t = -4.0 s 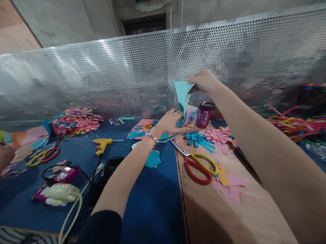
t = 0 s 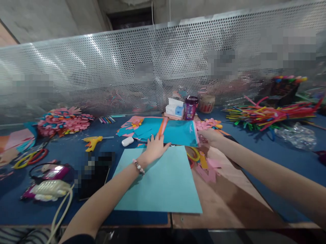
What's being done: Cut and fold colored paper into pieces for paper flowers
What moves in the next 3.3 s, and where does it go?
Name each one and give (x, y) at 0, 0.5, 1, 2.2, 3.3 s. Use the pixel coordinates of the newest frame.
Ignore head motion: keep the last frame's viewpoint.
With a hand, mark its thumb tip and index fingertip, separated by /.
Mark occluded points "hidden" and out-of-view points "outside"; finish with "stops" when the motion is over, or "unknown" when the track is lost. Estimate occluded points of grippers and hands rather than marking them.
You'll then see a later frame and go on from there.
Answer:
plastic pack of blue and pink paper: hidden (179, 129) (147, 86) (143, 107) (152, 159)

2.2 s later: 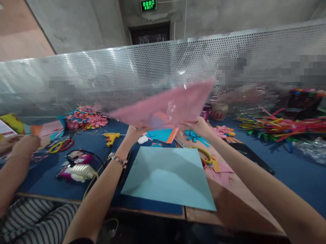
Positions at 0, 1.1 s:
plastic pack of blue and pink paper: (164, 108) (168, 155)
left hand: (151, 129)/(152, 125) (154, 187)/(157, 185)
right hand: (182, 126)/(181, 123) (171, 187)/(169, 178)

